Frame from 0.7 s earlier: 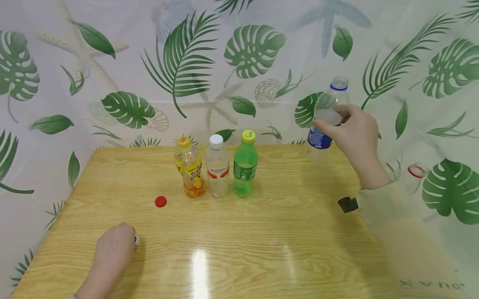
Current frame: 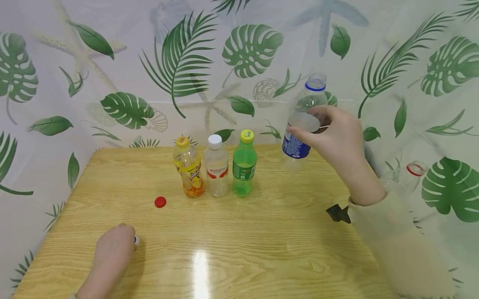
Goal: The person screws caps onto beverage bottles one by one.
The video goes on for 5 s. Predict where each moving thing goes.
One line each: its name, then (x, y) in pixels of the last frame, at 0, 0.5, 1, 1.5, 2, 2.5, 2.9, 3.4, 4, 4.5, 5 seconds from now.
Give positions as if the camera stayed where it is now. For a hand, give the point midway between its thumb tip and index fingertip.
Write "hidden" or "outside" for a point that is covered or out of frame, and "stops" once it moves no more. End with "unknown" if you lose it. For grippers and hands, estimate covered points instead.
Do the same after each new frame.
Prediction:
clear bottle with blue label: (301, 130) (284, 143) (268, 162) (256, 174) (249, 184) (246, 191) (243, 195) stops
right hand: (301, 124) (285, 138) (270, 156) (259, 168) (253, 180) (250, 186) (247, 189) stops

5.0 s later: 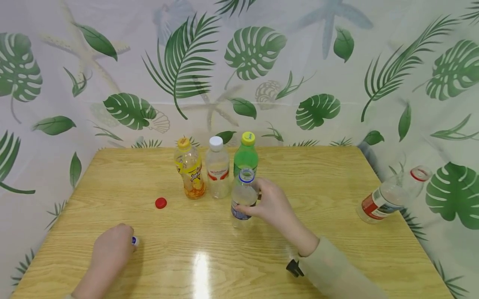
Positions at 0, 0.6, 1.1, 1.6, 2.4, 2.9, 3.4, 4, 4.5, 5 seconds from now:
white and blue bottle cap: (135, 241) (135, 230) (138, 207) (149, 182) (187, 169) (210, 164) (224, 163) (245, 170) (249, 174) (249, 175)
left hand: (150, 238) (150, 227) (154, 210) (162, 188) (197, 173) (217, 167) (224, 164) (241, 169) (246, 170) (247, 172)

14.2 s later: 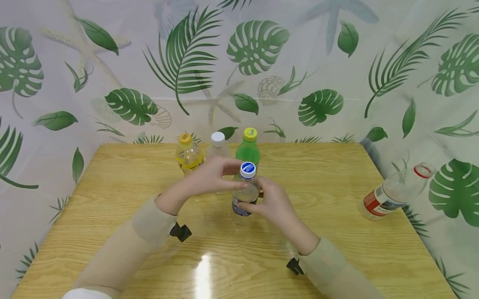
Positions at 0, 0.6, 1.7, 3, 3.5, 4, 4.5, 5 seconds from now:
clear bottle with blue label: (244, 196) (244, 196) (247, 196) (278, 176) (282, 171) (278, 167) (274, 163) (275, 164)
white and blue bottle cap: (248, 170) (247, 170) (253, 170) (288, 150) (291, 146) (286, 142) (281, 135) (282, 136)
left hand: (257, 177) (247, 188) (251, 192) (279, 173) (282, 170) (279, 170) stops
right hand: (249, 190) (249, 192) (253, 196) (282, 178) (286, 175) (284, 171) (280, 165) (280, 165)

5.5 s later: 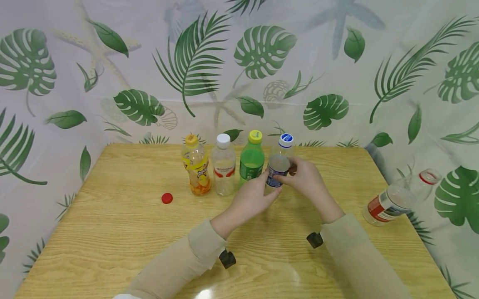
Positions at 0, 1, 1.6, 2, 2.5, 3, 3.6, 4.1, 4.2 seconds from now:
left hand: (281, 174) (279, 180) (259, 173) (234, 166) (210, 163) (191, 168) (177, 176) (177, 186) (177, 189)
right hand: (284, 168) (288, 164) (301, 153) (314, 146) (338, 135) (364, 128) (392, 133) (405, 143) (407, 147)

